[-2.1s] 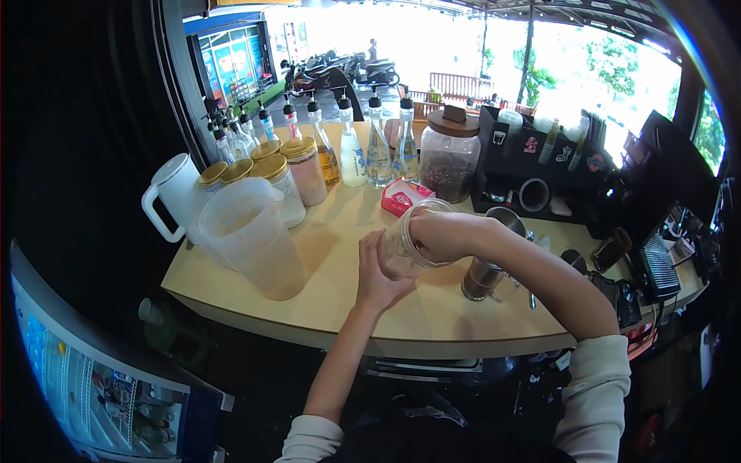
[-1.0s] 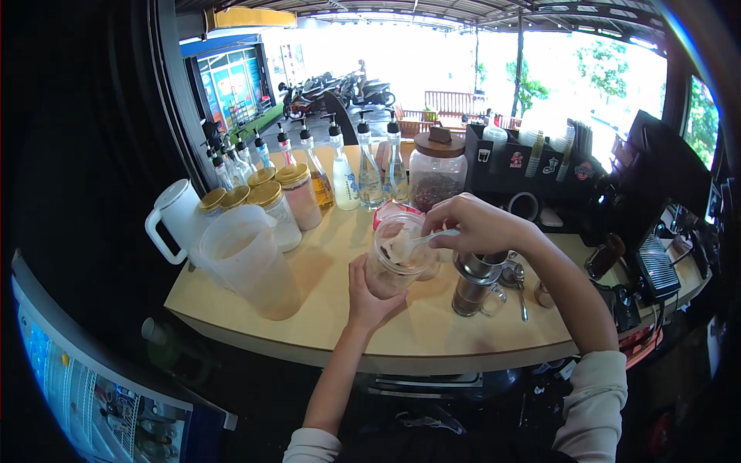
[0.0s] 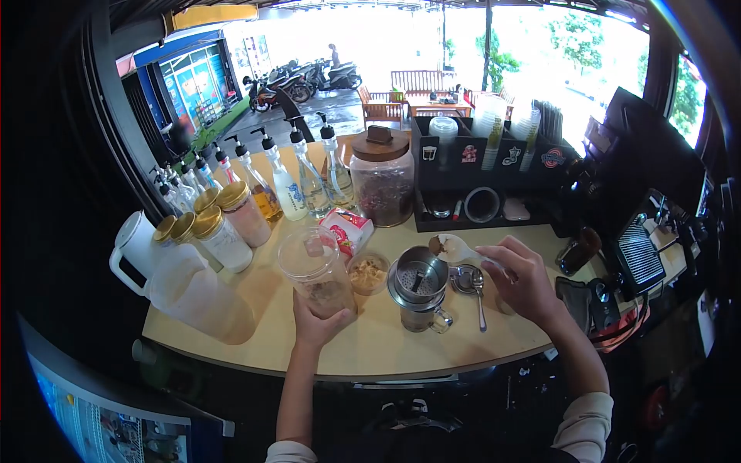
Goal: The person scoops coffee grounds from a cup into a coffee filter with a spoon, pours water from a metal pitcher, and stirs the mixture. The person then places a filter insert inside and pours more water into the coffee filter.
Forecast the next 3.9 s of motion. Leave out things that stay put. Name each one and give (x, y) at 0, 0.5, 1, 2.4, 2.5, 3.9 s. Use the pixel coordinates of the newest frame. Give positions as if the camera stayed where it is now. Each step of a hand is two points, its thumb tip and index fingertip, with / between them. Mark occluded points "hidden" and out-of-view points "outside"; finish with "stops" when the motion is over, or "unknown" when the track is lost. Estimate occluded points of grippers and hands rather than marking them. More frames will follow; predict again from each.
white plastic spoon: (465, 252) (461, 255) (454, 250) (449, 252) (449, 251) (452, 267)
right hand: (487, 267)/(479, 251) (482, 270)/(474, 255) (478, 266)/(469, 248) (472, 270)/(460, 249) (474, 270)/(461, 249) (478, 292)/(469, 270)

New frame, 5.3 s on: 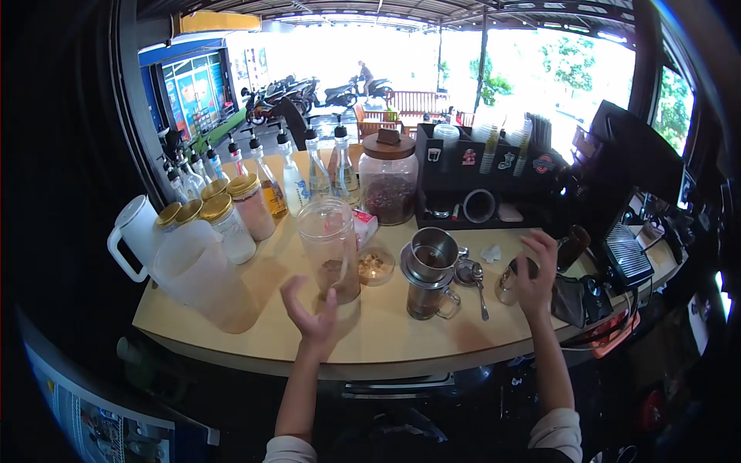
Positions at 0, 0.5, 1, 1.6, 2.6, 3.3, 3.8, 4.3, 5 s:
small metal pitcher: (515, 281) (517, 280) (516, 280) (517, 280) (510, 243) (485, 222) (477, 220) stops
left hand: (330, 290)/(296, 275) (440, 279)/(421, 233) (449, 284)/(430, 241) stops
right hand: (521, 255)/(525, 239) (544, 277)/(536, 279) (545, 277)/(535, 282) (544, 278)/(536, 285) (532, 230)/(539, 234) (490, 199)/(504, 200) (478, 198)/(494, 196) stops

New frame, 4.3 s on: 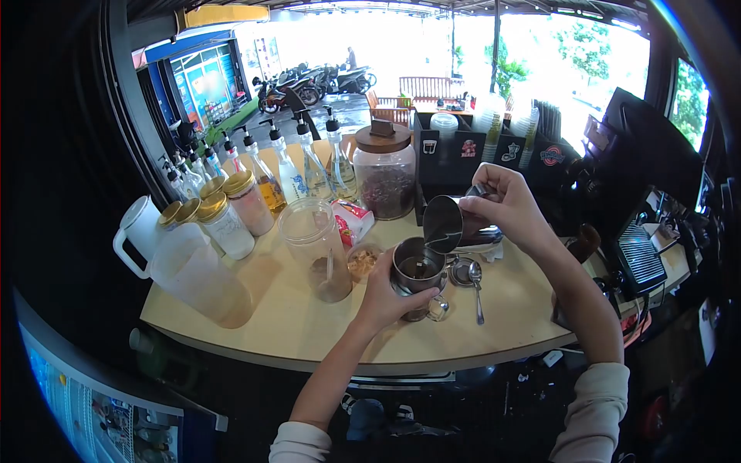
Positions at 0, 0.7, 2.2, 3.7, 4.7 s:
small metal pitcher: (460, 223) (463, 223) (517, 274) (535, 289) (535, 289)
metal teaspoon: (477, 292) (477, 292) (477, 292) (476, 292) (430, 257)
right hand: (461, 200)/(480, 196) (460, 197)/(479, 193) (533, 249)/(542, 255) (478, 305)/(483, 303) (454, 262)/(440, 253)

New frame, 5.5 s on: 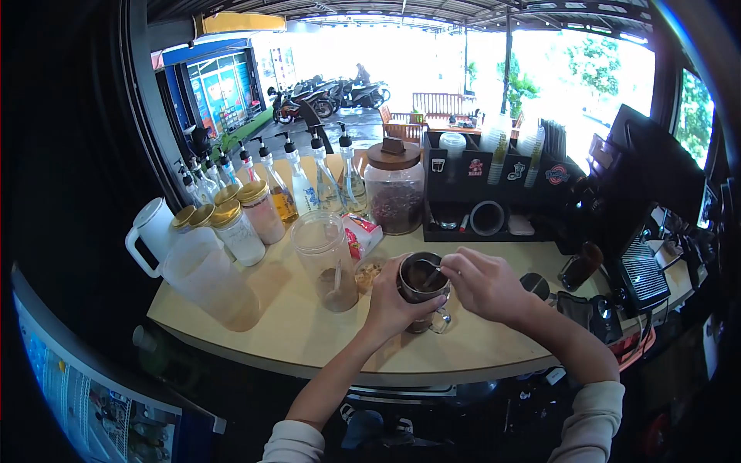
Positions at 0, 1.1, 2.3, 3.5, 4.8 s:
metal teaspoon: (437, 272) (444, 287) (462, 277) (458, 270) (461, 265)
left hand: (443, 300)/(419, 259) (438, 303)/(422, 250) (436, 300)/(420, 248) (429, 301)/(420, 245) (437, 296)/(418, 241)
right hand: (447, 281)/(447, 266) (453, 301)/(447, 284) (465, 277)/(457, 277) (460, 272)/(455, 273) (460, 267)/(456, 265)

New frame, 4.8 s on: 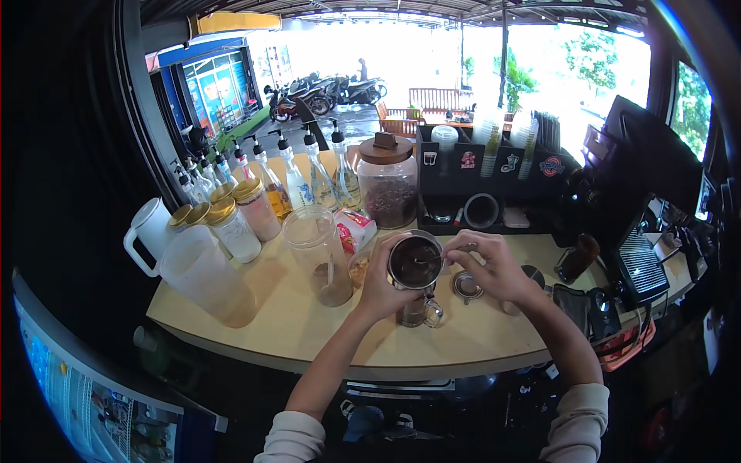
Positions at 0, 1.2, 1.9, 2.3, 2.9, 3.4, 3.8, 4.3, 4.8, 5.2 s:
left hand: (429, 289)/(407, 233) (430, 291)/(411, 233) (413, 288)/(417, 232) (413, 290)/(414, 233) (437, 283)/(401, 238) (424, 291)/(411, 231) (413, 296)/(412, 237) (417, 294)/(408, 236) (426, 294)/(401, 235) (426, 292)/(402, 238)
right hand: (449, 258)/(445, 257) (443, 261)/(440, 258) (445, 256)/(441, 254) (443, 245)/(436, 249) (438, 258)/(433, 259) (437, 250)/(435, 254) (434, 250)/(434, 250) (438, 251)/(437, 251) (431, 258)/(429, 256) (438, 255)/(435, 252)

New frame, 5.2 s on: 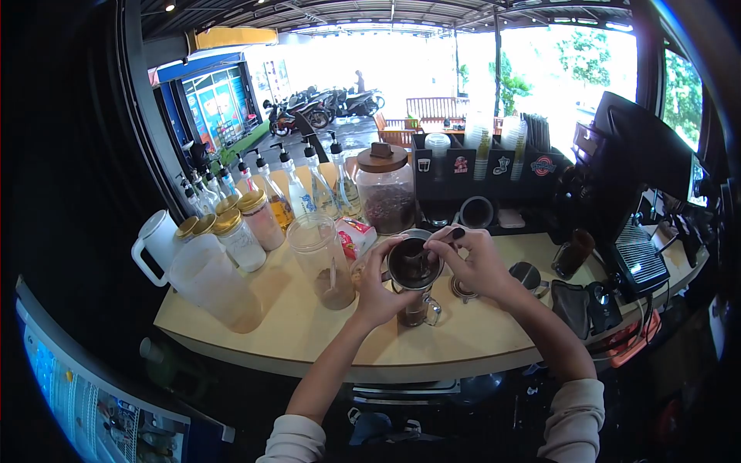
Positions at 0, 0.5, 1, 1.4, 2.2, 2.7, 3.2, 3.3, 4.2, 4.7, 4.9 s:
metal coffee filter: (413, 263) (413, 269) (406, 262) (405, 250) (401, 254) (408, 252) (410, 254) (407, 252) (413, 257) stops
metal teaspoon: (441, 244) (439, 254) (433, 263) (430, 243) (423, 242) (430, 236) (438, 241) (437, 246) (441, 237) (433, 239) (428, 234)
left hand: (423, 289)/(398, 239) (427, 295)/(400, 245) (422, 289)/(391, 240) (423, 282)/(390, 227) (416, 284)/(387, 232) (421, 281)/(391, 231) (425, 285)/(393, 231) (426, 285)/(393, 229) (421, 284)/(404, 230) (421, 286)/(414, 229) (421, 286)/(413, 230)
right hand: (430, 251)/(429, 249) (429, 259)/(429, 259) (428, 261)/(425, 257) (427, 243)/(423, 242) (423, 237)/(421, 240) (431, 235)/(427, 240) (438, 239)/(433, 243) (438, 239)/(433, 242) (434, 243)/(432, 242) (433, 245)/(433, 249) (423, 236)/(429, 246)

